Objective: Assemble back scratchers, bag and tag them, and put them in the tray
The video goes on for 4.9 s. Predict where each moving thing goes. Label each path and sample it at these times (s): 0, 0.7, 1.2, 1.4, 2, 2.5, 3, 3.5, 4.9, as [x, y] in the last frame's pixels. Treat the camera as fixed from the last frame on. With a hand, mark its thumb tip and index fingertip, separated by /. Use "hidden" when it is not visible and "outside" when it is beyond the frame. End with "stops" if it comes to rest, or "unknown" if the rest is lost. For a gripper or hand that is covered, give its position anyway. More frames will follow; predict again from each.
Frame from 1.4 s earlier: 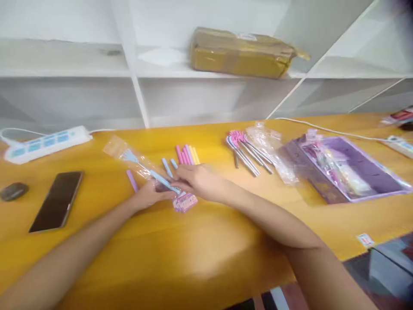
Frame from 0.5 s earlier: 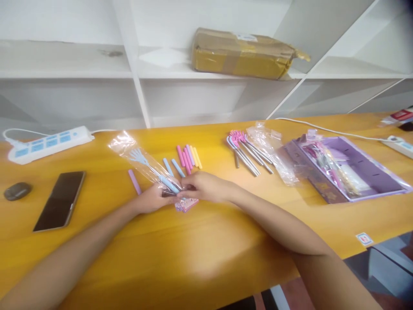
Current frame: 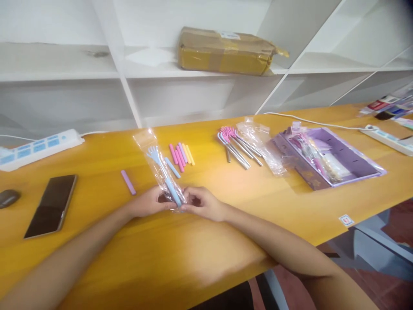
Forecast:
blue back scratcher in clear plastic bag: [163, 173] [165, 172] [164, 173] [164, 173] [165, 172] [170, 177] [165, 215] [170, 222] [179, 237]
pink paper tag: hidden hidden hidden hidden hidden hidden [183, 198] [184, 197] [193, 177]
left hand: [177, 206]/[183, 195] [177, 206]/[183, 194] [177, 207]/[181, 197] [178, 208]/[180, 198] [177, 205]/[181, 197] [179, 214]/[184, 202] [157, 168]/[158, 172] [162, 174]/[163, 178] [168, 178]/[169, 182]
right hand: [182, 210]/[188, 205] [185, 201]/[188, 205] [182, 203]/[187, 206] [183, 201]/[187, 205] [184, 202]/[186, 206] [182, 209]/[189, 209] [182, 244]/[189, 235] [184, 205]/[182, 191] [193, 178]/[191, 181]

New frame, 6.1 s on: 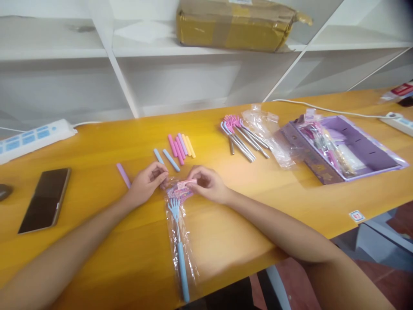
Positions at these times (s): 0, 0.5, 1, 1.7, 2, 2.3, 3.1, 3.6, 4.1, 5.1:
pink paper tag: [186, 184] [178, 186] [182, 176] [180, 172] [177, 176] [177, 175] [176, 177] [174, 181] [173, 183] [175, 185]
right hand: [189, 185]/[189, 181] [180, 186]/[180, 184] [185, 175]/[188, 172] [189, 174]/[191, 171] [185, 176]/[189, 174] [184, 175]/[188, 173] [185, 176]/[185, 175] [186, 180]/[180, 178] [185, 187]/[174, 181] [189, 182]/[176, 178]

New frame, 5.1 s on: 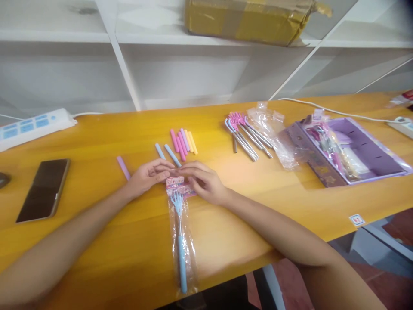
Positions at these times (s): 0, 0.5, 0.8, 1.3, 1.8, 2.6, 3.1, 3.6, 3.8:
blue back scratcher in clear plastic bag: [181, 234] [176, 232] [167, 235] [167, 234] [168, 235] [229, 169] outside [352, 147] [344, 145]
pink paper tag: [176, 181] [171, 178] [172, 177] [172, 176] [172, 177] [248, 111] outside [321, 116] [321, 114]
left hand: [169, 174]/[174, 169] [175, 184]/[175, 180] [174, 185]/[177, 177] [174, 181]/[176, 176] [173, 181]/[175, 176] [155, 155]/[164, 162] [157, 157]/[166, 166] [159, 162]/[166, 169] [162, 165]/[167, 172]
right hand: [191, 178]/[177, 173] [191, 187]/[178, 184] [191, 187]/[180, 188] [189, 189]/[178, 191] [193, 185]/[183, 189] [223, 179]/[212, 180] [400, 119]/[385, 134] [358, 137]/[357, 132] [336, 114]/[328, 111]

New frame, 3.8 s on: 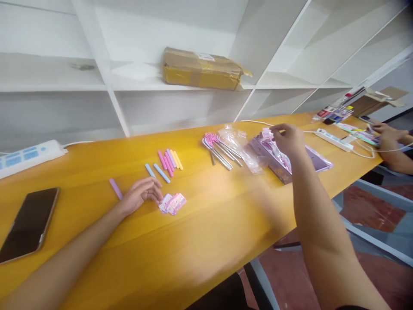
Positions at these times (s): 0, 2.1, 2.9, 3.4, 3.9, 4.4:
light blue handle sleeve: [150, 171] [148, 174] [166, 184] stops
left hand: [155, 182]/[159, 188] [144, 186]/[142, 188] [159, 190]/[154, 197] stops

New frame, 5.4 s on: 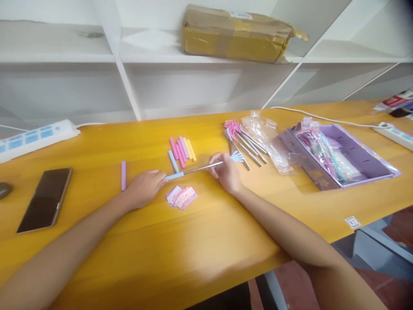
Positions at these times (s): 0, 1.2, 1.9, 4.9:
telescopic metal back scratcher with blue claw: [210, 166] [199, 178] [199, 178] [287, 136]
light blue handle sleeve: [174, 177] [178, 184] [180, 184] [172, 187]
left hand: [167, 180]/[160, 187] [173, 186]/[167, 193] [174, 187]/[166, 195] [171, 188]/[160, 199]
right hand: [224, 153]/[209, 164] [199, 171]/[180, 174] [205, 170]/[182, 171] outside/[385, 59]

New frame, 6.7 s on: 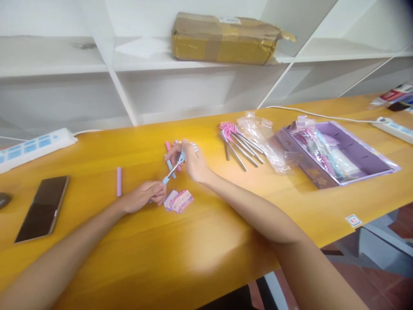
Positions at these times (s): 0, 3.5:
telescopic metal back scratcher with blue claw: [174, 169] [240, 140]
light blue handle sleeve: [165, 181] [153, 184]
left hand: [163, 183]/[155, 196] [153, 185]/[141, 196]
right hand: [187, 134]/[169, 162] [332, 80]/[267, 107]

